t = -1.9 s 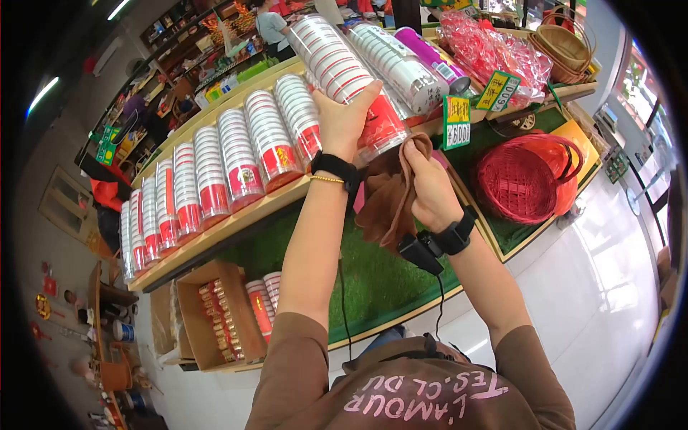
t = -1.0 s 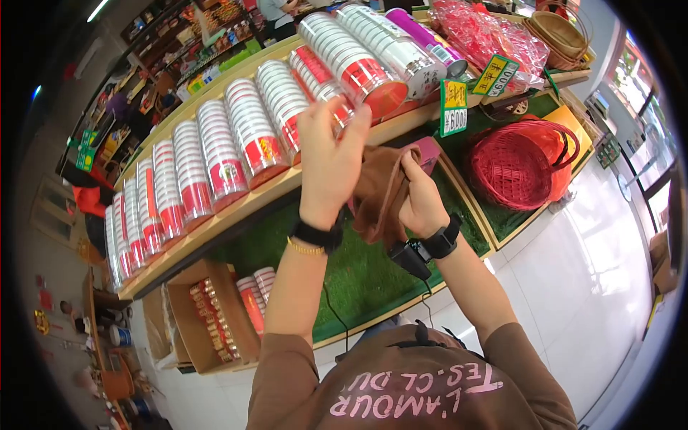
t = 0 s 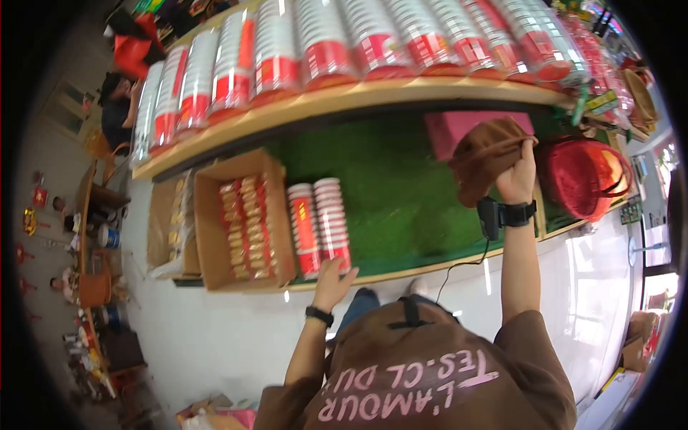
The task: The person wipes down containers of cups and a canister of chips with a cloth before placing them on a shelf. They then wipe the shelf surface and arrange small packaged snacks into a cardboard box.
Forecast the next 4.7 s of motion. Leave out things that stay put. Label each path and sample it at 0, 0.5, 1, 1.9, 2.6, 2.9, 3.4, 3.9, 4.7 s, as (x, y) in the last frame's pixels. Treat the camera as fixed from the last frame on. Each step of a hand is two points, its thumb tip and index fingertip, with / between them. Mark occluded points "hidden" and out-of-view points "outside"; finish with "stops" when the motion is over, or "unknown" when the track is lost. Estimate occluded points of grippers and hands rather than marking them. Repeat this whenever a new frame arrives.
brown cloth: (484, 156) (382, 223) (383, 216) (378, 173) (411, 170) (401, 235) (431, 206) (414, 210) (402, 181)
red-striped cup tube with orange label: (332, 224) (332, 219) (341, 222) (374, 226) (390, 223) (368, 210) (394, 220) (380, 230) (368, 203)
left hand: (356, 271)/(344, 259) (336, 235)/(324, 227) (349, 214)/(332, 203) (381, 227)/(364, 198) (398, 242)/(383, 197) (367, 217)/(357, 184) (399, 237)/(375, 187) (381, 234)/(362, 201) (394, 238)/(361, 193)
right hand: (529, 137)/(505, 121) (363, 222)/(354, 224) (373, 209)/(358, 212) (387, 205)/(383, 180) (422, 192)/(401, 149) (402, 245)/(398, 204) (429, 211)/(425, 170) (403, 243)/(401, 208) (401, 210)/(403, 167)

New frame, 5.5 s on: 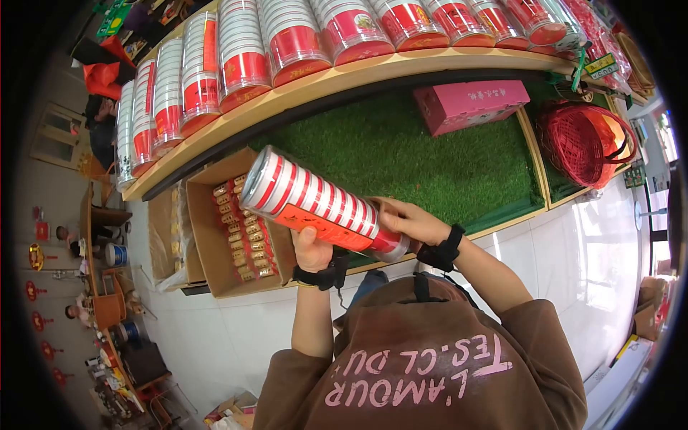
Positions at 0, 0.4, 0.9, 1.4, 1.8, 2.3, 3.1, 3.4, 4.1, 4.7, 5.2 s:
brown cloth: (378, 209) (392, 236) (428, 203) (538, 115) (535, 71) (516, 74) (357, 191) (312, 215) (347, 215) (394, 159) (410, 186)
red-striped cup tube with orange label: (320, 206) (314, 209) (324, 134) outside outside outside outside stops
red-striped cup tube with orange label: (304, 223) (304, 223) (304, 223) (304, 223) (304, 223) (304, 223) (304, 223) (292, 212) (313, 219) (362, 190) (386, 234)
left hand: (310, 230)/(302, 193) (354, 267)/(338, 221) (400, 227)/(366, 162) outside outside outside (350, 210)/(332, 191) (302, 226)/(287, 224) (321, 215)/(295, 214) (374, 219)/(341, 187) (398, 250)/(373, 212)
right hand: (383, 215)/(368, 199) (386, 200)/(373, 206) (436, 186)/(422, 175) (536, 91)/(541, 64) (539, 52)/(541, 35) (525, 56)/(526, 39) (373, 170)/(360, 163) (316, 199)/(310, 198) (323, 200)/(319, 205) (393, 178)/(386, 162) (415, 189)/(408, 192)

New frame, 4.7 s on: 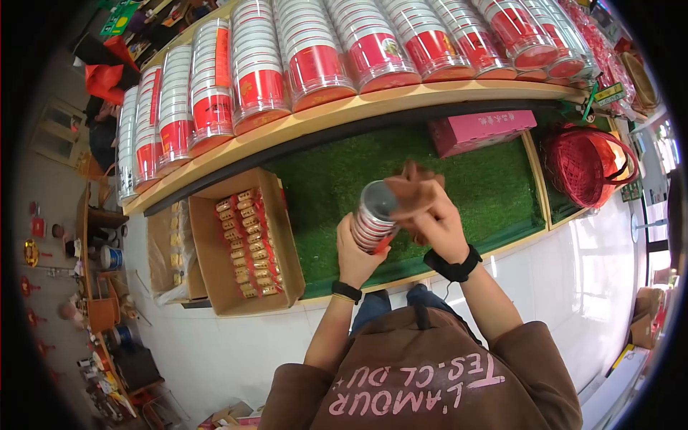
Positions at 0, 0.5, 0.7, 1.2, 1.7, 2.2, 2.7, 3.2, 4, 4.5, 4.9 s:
brown cloth: (414, 193) (430, 222) (434, 222) (409, 262) (394, 249) (394, 270) (380, 258) (448, 296) (550, 240) (516, 124) (507, 113)
red-striped cup tube with orange label: (375, 218) (400, 275) (409, 269) (364, 279) (365, 294) (356, 286) (356, 282) (387, 281) (523, 60) outside outside
left hand: (386, 247)/(355, 215) (410, 278)/(388, 243) (414, 287)/(381, 244) (374, 275)/(346, 240) (359, 288)/(350, 251) (351, 284)/(340, 255) (351, 295)/(333, 253) (333, 308)/(347, 246) (558, 174)/(491, 101) (521, 19)/outside (510, 32)/outside
right hand: (413, 213)/(406, 195) (435, 226)/(426, 227) (443, 206)/(415, 206) (405, 263)/(388, 248) (385, 267)/(376, 233) (385, 289)/(380, 247) (370, 284)/(358, 229) (447, 334)/(412, 274) (558, 212)/(545, 172) (524, 76)/(525, 58) (518, 69)/(510, 59)

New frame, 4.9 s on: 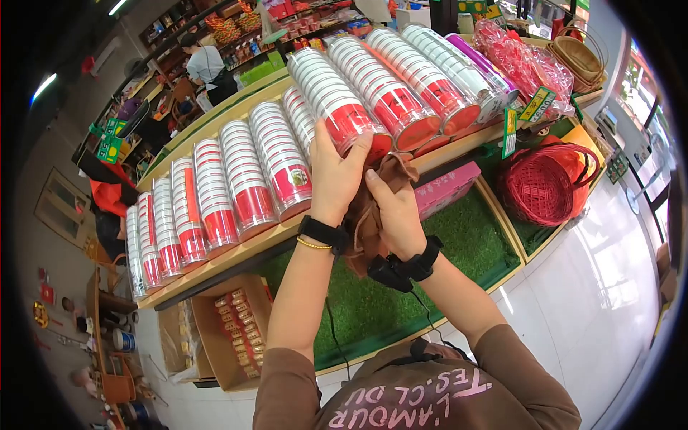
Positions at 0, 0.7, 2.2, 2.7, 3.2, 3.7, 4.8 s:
brown cloth: (374, 215) (401, 263) (390, 350) (329, 365) (328, 347) (351, 306) (249, 283)
red-striped cup tube with orange label: (338, 105) (341, 109) (341, 123) stops
left hand: (365, 136)/(324, 120) (371, 161)/(325, 124) (370, 365)/(370, 361) (312, 379)/(315, 370) (285, 375)/(283, 369) (257, 376)/(257, 373) (214, 351)/(221, 349)
right hand: (372, 173)/(374, 161) (400, 261)/(399, 234) (409, 333)/(405, 323) (339, 378)/(330, 358) (344, 350)/(340, 333) (361, 293)/(361, 288) (250, 273)/(251, 267)

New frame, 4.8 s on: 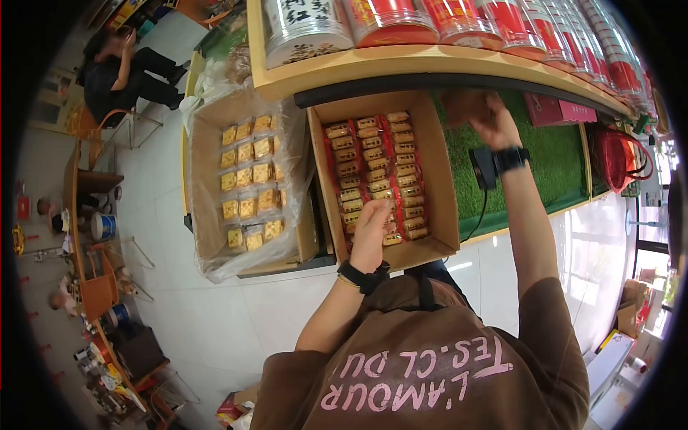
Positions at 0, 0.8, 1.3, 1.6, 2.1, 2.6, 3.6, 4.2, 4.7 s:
brown cloth: (464, 107) hidden hidden hidden (493, 113) (627, 191) (614, 228) hidden hidden
left hand: (383, 203)/(390, 202) (332, 170)/(351, 165) (336, 173)/(352, 171) (370, 185)/(383, 184) (504, 195)/(496, 185) (600, 207)/(598, 184) (574, 240)/(566, 229) unknown
right hand: (488, 96)/(479, 89) (355, 177)/(350, 169) (368, 156)/(366, 148) (453, 103)/(456, 100) (503, 117)/(505, 114) (658, 192)/(657, 180) (648, 220)/(645, 212) unknown

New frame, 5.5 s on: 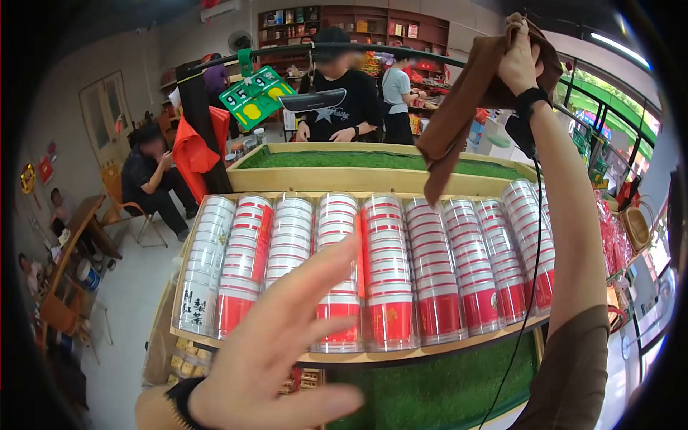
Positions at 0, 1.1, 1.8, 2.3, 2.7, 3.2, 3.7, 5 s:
brown cloth: (478, 91) (470, 115) (471, 123) (411, 85) (425, 86) (427, 85) (421, 90) (413, 105)
left hand: (361, 413)/(331, 248) outside/(252, 399) outside/(251, 409) outside/(240, 406) outside/(239, 408) outside/(251, 424) outside/(256, 419) outside
right hand: (509, 48)/(523, 21) (474, 87)/(487, 66) (455, 75)/(452, 80) (387, 60)/(392, 49) (512, 88)/(518, 80) (525, 104)/(530, 93) (502, 93)/(511, 75) (431, 82)/(436, 58)

